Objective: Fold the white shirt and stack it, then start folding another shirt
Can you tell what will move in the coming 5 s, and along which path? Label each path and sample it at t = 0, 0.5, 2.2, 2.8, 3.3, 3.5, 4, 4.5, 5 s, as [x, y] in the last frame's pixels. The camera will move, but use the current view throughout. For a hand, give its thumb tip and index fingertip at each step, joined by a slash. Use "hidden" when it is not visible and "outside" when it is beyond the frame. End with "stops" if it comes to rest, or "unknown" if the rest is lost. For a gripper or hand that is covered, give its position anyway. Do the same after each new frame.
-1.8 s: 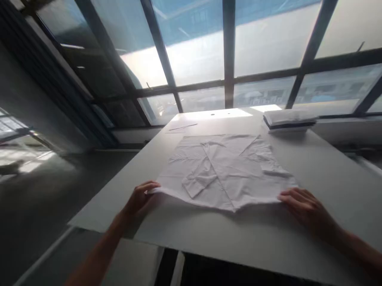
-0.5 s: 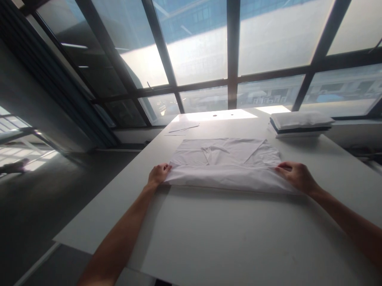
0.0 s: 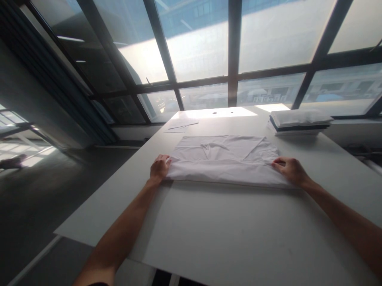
white shirt: [223, 160] [223, 161] [218, 163] [216, 163] stops
left hand: [171, 159]/[171, 158] [200, 176]/[202, 166] unknown
right hand: [272, 164]/[272, 164] [273, 163]/[272, 162] [274, 168]/[272, 162] [274, 162]/[272, 157] [274, 165]/[273, 159] [274, 165]/[273, 159] [273, 165]/[272, 159] [273, 165]/[272, 159] [271, 164]/[271, 156]

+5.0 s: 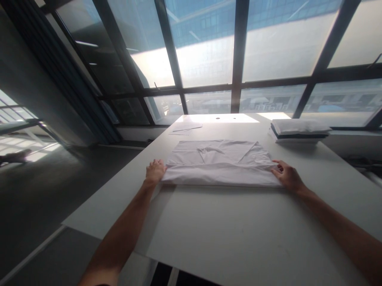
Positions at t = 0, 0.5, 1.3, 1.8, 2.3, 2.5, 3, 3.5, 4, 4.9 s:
white shirt: [220, 163] [225, 166] [225, 166] [225, 166] [225, 166] [225, 166] [225, 166] [225, 166] [225, 166] [238, 185]
left hand: [172, 164]/[167, 165] [203, 176]/[204, 167] [195, 168]/[197, 161] [217, 190]/[219, 176] [215, 183]/[216, 174] [208, 179]/[208, 170] [204, 172]/[206, 170] [221, 195]/[226, 180] [217, 186]/[222, 177] [187, 189]/[191, 178]
right hand: [272, 169]/[272, 161] [273, 170]/[271, 162] [210, 174]/[208, 166] [221, 182]/[222, 170] [263, 177]/[263, 166] [273, 176]/[272, 165] [273, 177]/[269, 165] [256, 181]/[251, 171] [226, 178]/[223, 168] [239, 202]/[234, 187]

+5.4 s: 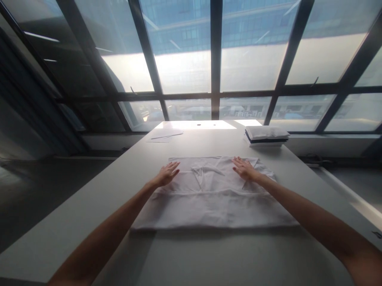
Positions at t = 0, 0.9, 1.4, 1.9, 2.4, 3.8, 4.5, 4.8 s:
white shirt: [214, 191] [217, 194] [216, 191] [214, 197] [214, 199] [220, 198] stops
left hand: [179, 170]/[180, 163] [175, 159]/[173, 158] [167, 154]/[164, 154] [160, 186]/[163, 187] [151, 185]/[161, 185] [186, 177]/[187, 170] [229, 184]/[229, 173] [228, 192]/[232, 181]
right hand: [233, 167]/[231, 160] [246, 161]/[245, 159] [253, 156]/[251, 155] [262, 176]/[259, 180] [264, 180]/[259, 183] [231, 174]/[230, 167] [232, 174]/[232, 164] [254, 166]/[258, 161]

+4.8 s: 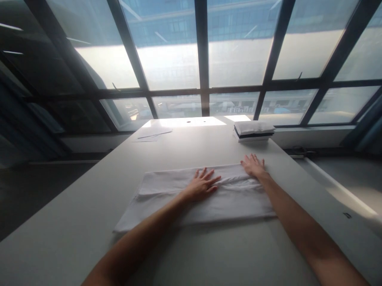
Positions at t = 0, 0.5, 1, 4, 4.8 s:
white shirt: [200, 195] [201, 195] [200, 194] [186, 196] [186, 195]
right hand: [242, 160]/[246, 155] [260, 151]/[259, 149] [235, 162]/[235, 156] [246, 202]/[243, 183] [230, 152]/[225, 156]

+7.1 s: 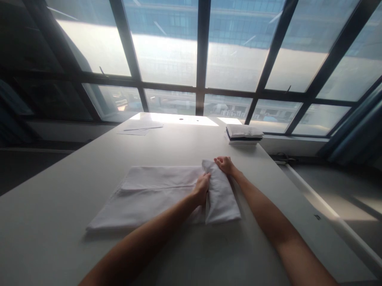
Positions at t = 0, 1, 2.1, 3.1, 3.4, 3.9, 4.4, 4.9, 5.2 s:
left hand: [212, 173]/[215, 173] [212, 174]/[213, 168] [211, 174]/[214, 167] [210, 175]/[213, 169] [210, 174]/[208, 166] [208, 174]/[208, 167] [196, 169]/[196, 162] [212, 176]/[212, 169] [202, 175]/[201, 166]
right hand: [214, 158]/[218, 166] [217, 211]/[212, 191] [208, 226]/[205, 197] [204, 197]/[209, 179] [187, 236]/[196, 201] [211, 180]/[209, 171] [212, 182]/[213, 173] [202, 194]/[207, 177] [202, 194]/[207, 178]

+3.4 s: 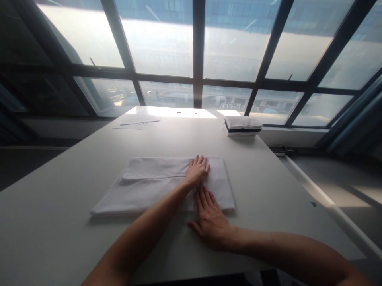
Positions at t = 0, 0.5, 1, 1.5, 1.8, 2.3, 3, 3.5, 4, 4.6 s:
white shirt: [169, 183] [169, 183] [169, 183] [169, 183] [169, 183] [169, 183] [156, 184] [159, 184] [177, 181] [191, 178]
left hand: [208, 166]/[207, 158] [207, 166]/[206, 159] [194, 161]/[194, 155] [210, 168]/[210, 161] [200, 167]/[199, 158] [138, 173]/[140, 165] [124, 178]/[119, 182] [128, 171]/[130, 169] unknown
right hand: [187, 224]/[194, 191] [209, 172]/[207, 163] [210, 174]/[211, 164] [200, 185]/[206, 168] [201, 185]/[206, 169] [202, 185]/[207, 170] [200, 179]/[202, 164] stops

